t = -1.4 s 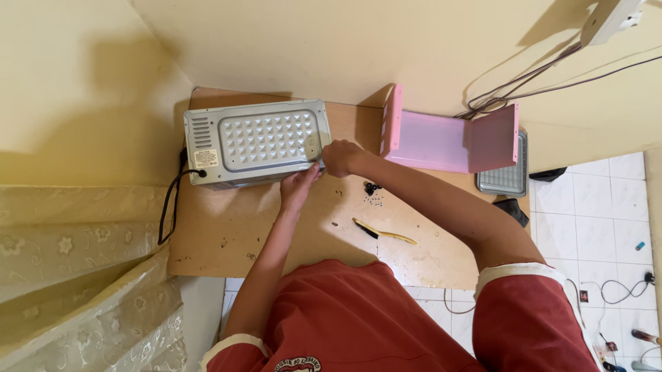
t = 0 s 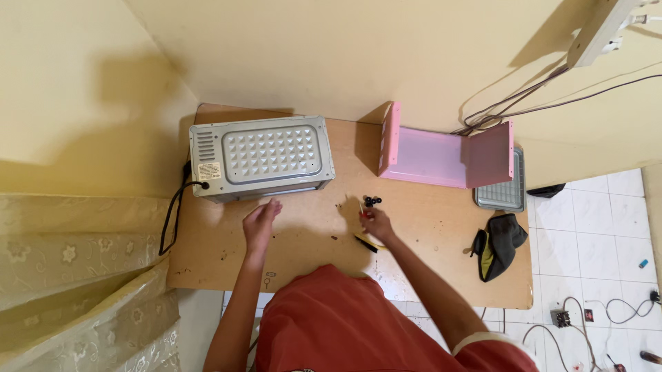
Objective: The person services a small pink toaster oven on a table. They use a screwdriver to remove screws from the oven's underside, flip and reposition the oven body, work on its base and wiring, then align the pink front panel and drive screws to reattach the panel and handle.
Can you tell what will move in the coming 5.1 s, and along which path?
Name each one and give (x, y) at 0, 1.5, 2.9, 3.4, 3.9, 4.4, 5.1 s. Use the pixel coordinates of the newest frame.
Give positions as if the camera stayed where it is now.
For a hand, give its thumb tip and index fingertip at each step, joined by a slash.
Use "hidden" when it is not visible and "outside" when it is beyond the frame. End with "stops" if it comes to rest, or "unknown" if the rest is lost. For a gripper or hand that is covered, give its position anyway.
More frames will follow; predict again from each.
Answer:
pink and gray toaster oven: (263, 157) (263, 157) (262, 181) (268, 204) (277, 217) (278, 216) (273, 185)
red-handled screwdriver: (366, 212) hidden (362, 232) stops
left hand: (274, 201)/(277, 201) (235, 193)/(235, 189) (203, 198)/(201, 207) (212, 248)/(208, 244) (224, 270)/(219, 265) (218, 254)/(214, 252) (216, 194)/(200, 171)
right hand: (355, 212)/(356, 208) (356, 212)/(357, 208) (325, 180)/(327, 173) (331, 227)/(333, 214) (337, 249)/(340, 242) (330, 255)/(331, 245) (304, 255)/(302, 242)

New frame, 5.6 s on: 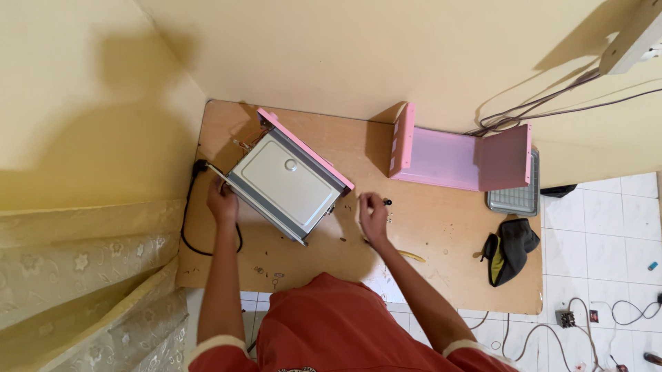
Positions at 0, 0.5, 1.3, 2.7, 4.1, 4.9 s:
pink and gray toaster oven: (284, 178) (283, 177) (303, 185) (291, 169) (287, 172) (285, 171)
glass oven door with pink handle: hidden hidden hidden (323, 203) (327, 217) (330, 218)
left hand: (223, 178)/(217, 163) (263, 204)/(247, 199) (288, 183)/(261, 162) (305, 219)/(297, 199) (292, 220)/(286, 200) (291, 220)/(285, 199)
right hand: (362, 194)/(360, 197) (336, 166)/(328, 176) (334, 223)/(330, 218) (322, 195)/(318, 195) (335, 221)/(327, 220) (337, 227)/(330, 224)

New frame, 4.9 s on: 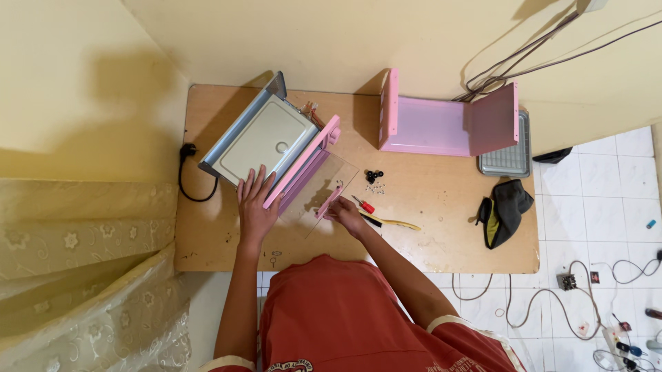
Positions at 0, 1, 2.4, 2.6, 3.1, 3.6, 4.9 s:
pink and gray toaster oven: (271, 145) (272, 145) (259, 151) stops
glass oven door with pink handle: (322, 192) (319, 196) (293, 215) (296, 217) (294, 214) stops
left hand: (281, 193)/(274, 173) (280, 193)/(272, 174) (256, 198)/(252, 177) (253, 197)/(251, 178) (256, 198)/(248, 186) (256, 197)/(238, 183) (265, 222)/(236, 213)
right hand: (329, 200)/(323, 198) (328, 200)/(321, 197) (303, 232)/(298, 226) (305, 234)/(300, 229) (313, 227)/(300, 233) (315, 223)/(298, 225) (324, 213)/(333, 197)

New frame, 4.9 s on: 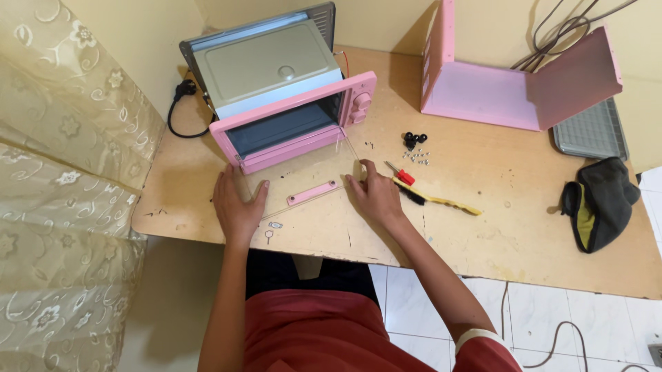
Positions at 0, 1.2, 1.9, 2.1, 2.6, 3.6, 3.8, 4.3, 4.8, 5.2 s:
red-handled screwdriver: (403, 176) hidden (405, 177) (412, 176) (415, 174) (417, 167) (422, 162) (415, 164) (349, 169) (303, 154)
small silver screw: hidden hidden hidden (407, 157) (403, 154) (378, 148) (385, 142) (368, 153) (324, 161) (277, 158)
left hand: (266, 184)/(229, 164) (275, 188)/(272, 182) (403, 159)/(401, 153) (404, 161)/(401, 155) (403, 153)/(400, 150) (375, 150)/(373, 144) (381, 143)/(380, 137) (363, 156)/(366, 152) (314, 164)/(321, 159) (271, 161)/(275, 154)
right hand: (347, 177)/(361, 160) (375, 165)/(376, 158) (402, 181)/(408, 175) (409, 178)/(415, 174) (412, 173)/(419, 170) (415, 166)/(422, 162) (420, 162)/(427, 157) (412, 169)/(418, 158) (346, 174)/(344, 157) (302, 162)/(295, 144)

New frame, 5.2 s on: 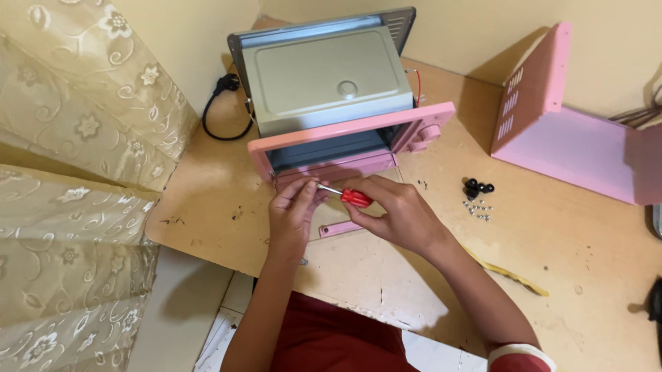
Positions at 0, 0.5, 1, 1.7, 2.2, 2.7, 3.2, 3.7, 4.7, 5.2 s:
red-handled screwdriver: (352, 196) (328, 181) (330, 178) (320, 178) (323, 169) (319, 166) (308, 159) stops
small silver screw: (317, 184) (290, 179) (295, 175) (289, 177) hidden hidden hidden hidden hidden hidden
left hand: (309, 188)/(315, 179) (283, 183)/(289, 173) (289, 178)/(293, 172) (285, 182)/(284, 173) (265, 179)/(256, 175) (274, 176)/(266, 163) stops
right hand: (349, 208)/(346, 185) (326, 191)/(316, 169) (331, 188)/(323, 165) (317, 187)/(303, 173) (321, 177)/(309, 164) (317, 172)/(304, 169) (308, 167)/(294, 159) (305, 169)/(293, 163) (301, 170)/(290, 157) (297, 166)/(290, 162)

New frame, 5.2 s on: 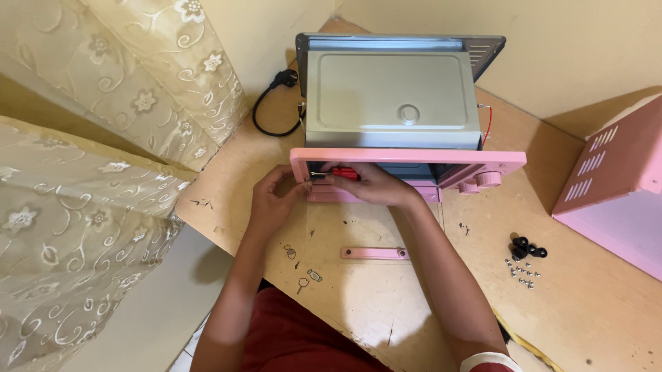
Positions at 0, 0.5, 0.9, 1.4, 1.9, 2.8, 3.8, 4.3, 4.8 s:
right hand: (333, 179)/(328, 172) (330, 176)/(328, 175) (329, 176)/(326, 171) (329, 172)/(328, 183) (335, 185)/(328, 175) (333, 172)/(340, 191) (337, 189)/(340, 183) (338, 189)/(334, 177) (337, 185)/(332, 171)

